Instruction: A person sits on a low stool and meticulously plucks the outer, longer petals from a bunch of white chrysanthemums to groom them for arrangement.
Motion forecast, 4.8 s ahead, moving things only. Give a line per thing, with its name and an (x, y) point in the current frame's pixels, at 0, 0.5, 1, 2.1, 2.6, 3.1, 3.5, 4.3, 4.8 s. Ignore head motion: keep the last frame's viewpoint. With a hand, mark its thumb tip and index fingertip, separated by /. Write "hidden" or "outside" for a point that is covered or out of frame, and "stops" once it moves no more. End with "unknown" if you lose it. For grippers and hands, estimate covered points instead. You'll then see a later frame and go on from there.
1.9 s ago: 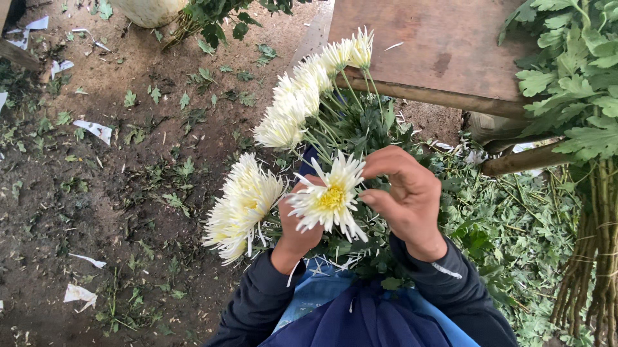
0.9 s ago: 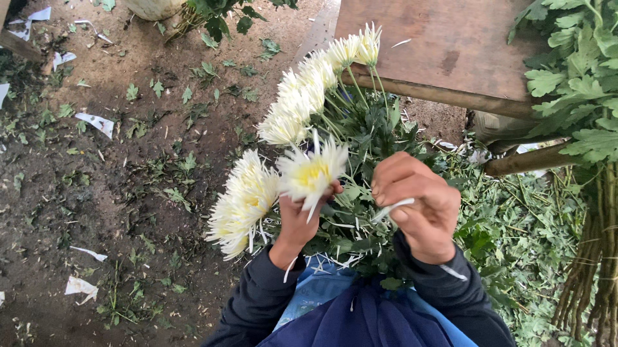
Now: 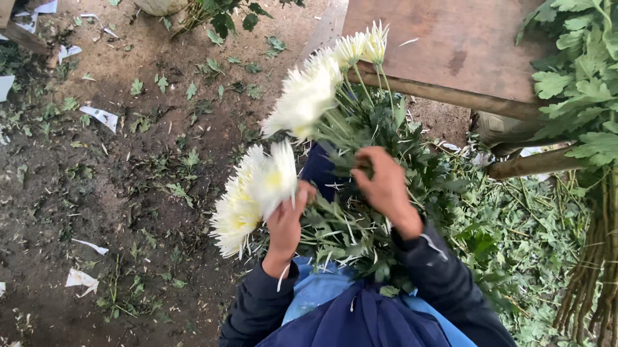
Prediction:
white chrysanthemum stem: (273, 180) (284, 168) hidden hidden hidden hidden hidden hidden hidden
white chrysanthemum spray with several blooms: (304, 108) (384, 124) (348, 135) (346, 172) (347, 180) (337, 190) (329, 200) (320, 189) (321, 187)
left hand: (306, 190)/(316, 195) (333, 172)/(313, 183) (345, 184)/(345, 171) (345, 208)/(352, 213) (343, 215)/(363, 215) (337, 199)/(334, 193) (315, 206)/(313, 196) (307, 194)/(313, 178) (312, 190)/(320, 171)
right hand: (353, 173)/(357, 157) (406, 193)/(419, 195) (389, 192)/(397, 196) (403, 217)/(391, 210) (351, 180)/(354, 159) (367, 221)/(365, 224) (362, 228)/(351, 227) (360, 207)/(362, 197) (386, 225)/(371, 211)

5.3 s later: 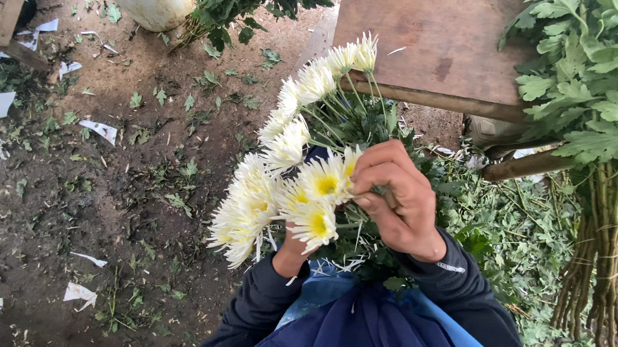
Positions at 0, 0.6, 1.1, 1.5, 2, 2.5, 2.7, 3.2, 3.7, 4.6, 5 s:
white chrysanthemum spray with several blooms: (321, 195) (319, 194) (321, 194) (324, 192) (316, 176) (331, 77) (331, 76) hidden hidden hidden hidden
white chrysanthemum spray with several blooms: hidden hidden hidden hidden hidden (262, 211) (262, 211) (268, 195) (287, 180) (404, 136) (377, 153)
left hand: (313, 197)/(318, 178) (321, 196)/(322, 179) (330, 197)/(327, 181) (336, 198)/(330, 183) (339, 189)/(334, 175) (340, 326)/(358, 298) (331, 298)/(338, 277) (342, 282)/(336, 242) (352, 252)/(348, 225) (361, 245)/(361, 216) (374, 189)/(381, 174)
right hand: (356, 193)/(351, 192) (346, 196)/(346, 194) (342, 207)/(342, 195) (410, 220)/(389, 218) (373, 225)/(367, 188) (370, 161)/(368, 154) (381, 171)/(384, 153) (444, 184)/(455, 183) (384, 230)/(386, 210) (414, 211)/(413, 204) (402, 215)/(400, 206)

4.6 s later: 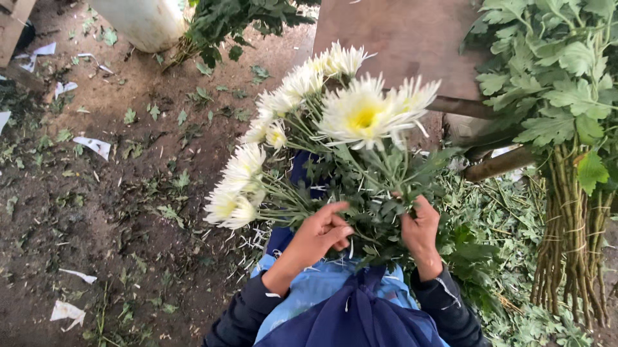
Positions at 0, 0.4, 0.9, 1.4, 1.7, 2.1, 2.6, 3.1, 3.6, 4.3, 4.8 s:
white chrysanthemum spray with several blooms: (375, 118) (351, 131) (340, 131) (342, 125) (338, 118) (337, 126) (334, 134) (333, 136) (331, 142) (330, 151) (335, 146)
left hand: (347, 230)/(347, 205) (354, 172)/(361, 159) (347, 159)/(343, 144) (345, 151)/(340, 128) (344, 147)/(339, 119) (338, 152)/(335, 123) (330, 153)/(327, 128) (325, 153)/(325, 132) (321, 156)/(323, 138) (317, 165)/(328, 149) (322, 171)/(335, 156)
right hand: (396, 199)/(395, 192) (386, 205)/(383, 196) (424, 160)/(415, 154) (411, 123)/(397, 126) (431, 159)/(405, 155) (378, 155)/(365, 161) (361, 173)/(349, 172) (352, 191)/(342, 190) (360, 201)/(347, 197) (375, 189)/(361, 198) (387, 166)/(377, 167)

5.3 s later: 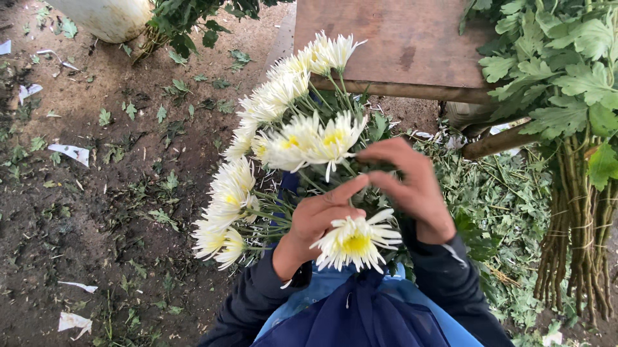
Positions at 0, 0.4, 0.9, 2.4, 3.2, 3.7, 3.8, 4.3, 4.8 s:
white chrysanthemum spray with several blooms: (333, 183) (347, 137) (331, 176) (323, 193) (325, 194) (324, 198) (324, 198) (327, 192) (329, 192)
left hand: (362, 230)/(367, 214) (341, 195)/(343, 201) (344, 197)/(347, 173) (348, 228)/(355, 218) (351, 228)/(356, 215) (351, 233)/(351, 220) (350, 230)/(351, 217) (359, 223)/(364, 210) (356, 232)/(358, 217)
right hand: (365, 175)/(359, 156) (363, 171)/(362, 172) (355, 202)/(364, 193) (377, 190)/(366, 190) (373, 203)/(363, 203) (372, 213)/(360, 204) (365, 224)/(354, 216) (376, 191)/(365, 190) (354, 205)/(346, 209)

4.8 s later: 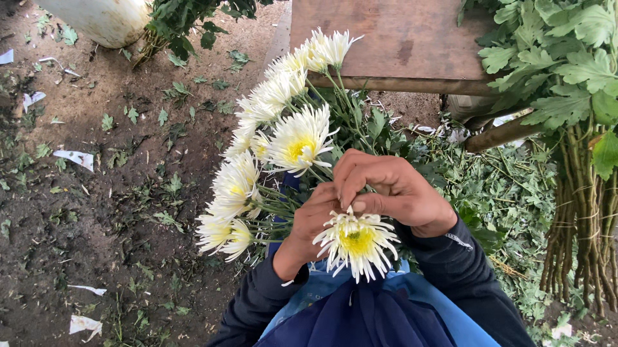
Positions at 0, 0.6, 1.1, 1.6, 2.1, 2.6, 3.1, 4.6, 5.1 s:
white chrysanthemum spray with several blooms: (327, 191) (333, 191) (332, 191) (324, 180) (320, 179) (309, 165) (310, 164) (316, 171) (316, 179)
left hand: (356, 230)/(358, 215) (360, 227)/(366, 212) (354, 234)/(361, 211) (350, 217)/(357, 207) (344, 208)/(351, 197) (332, 202)/(336, 205) (331, 192)/(332, 178) (345, 208)/(346, 194) (339, 209)/(345, 193)
right hand: (350, 205)/(343, 209) (346, 202)/(331, 211) (334, 218)/(326, 219) (399, 166)/(385, 170) (408, 240)/(387, 226) (375, 231)/(367, 216) (363, 262)/(357, 259) (341, 237)/(348, 240) (405, 206)/(394, 189)

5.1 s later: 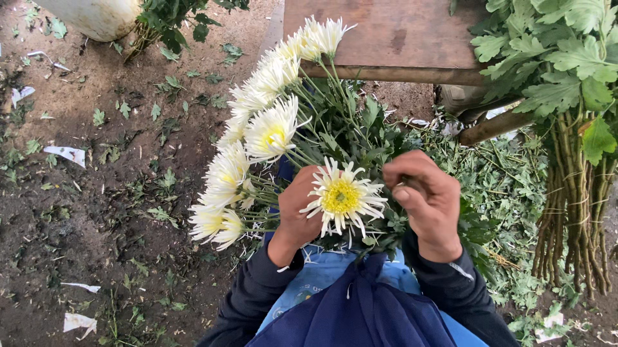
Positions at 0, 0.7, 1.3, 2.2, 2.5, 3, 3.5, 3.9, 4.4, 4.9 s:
white chrysanthemum spray with several blooms: (308, 167) (309, 170) (311, 172) (318, 197) (323, 200) (353, 207) (359, 205) (341, 175) (318, 185) (321, 183)
left hand: (332, 197)/(337, 181) (336, 204)/(343, 188) (341, 206)/(344, 196) (351, 248)/(353, 233) (347, 249)/(354, 237) (329, 208)/(338, 200) (327, 192)/(328, 185) (309, 267)/(319, 282) (318, 200)/(334, 202) (325, 202)/(338, 200)
right hand: (396, 191)/(386, 176) (410, 168)/(396, 173) (397, 192)/(385, 178) (325, 178)/(311, 168) (324, 197)/(314, 198) (368, 223)/(349, 206) (391, 176)/(375, 132) (353, 169)/(355, 152) (385, 175)/(371, 169) (379, 175)/(371, 175)

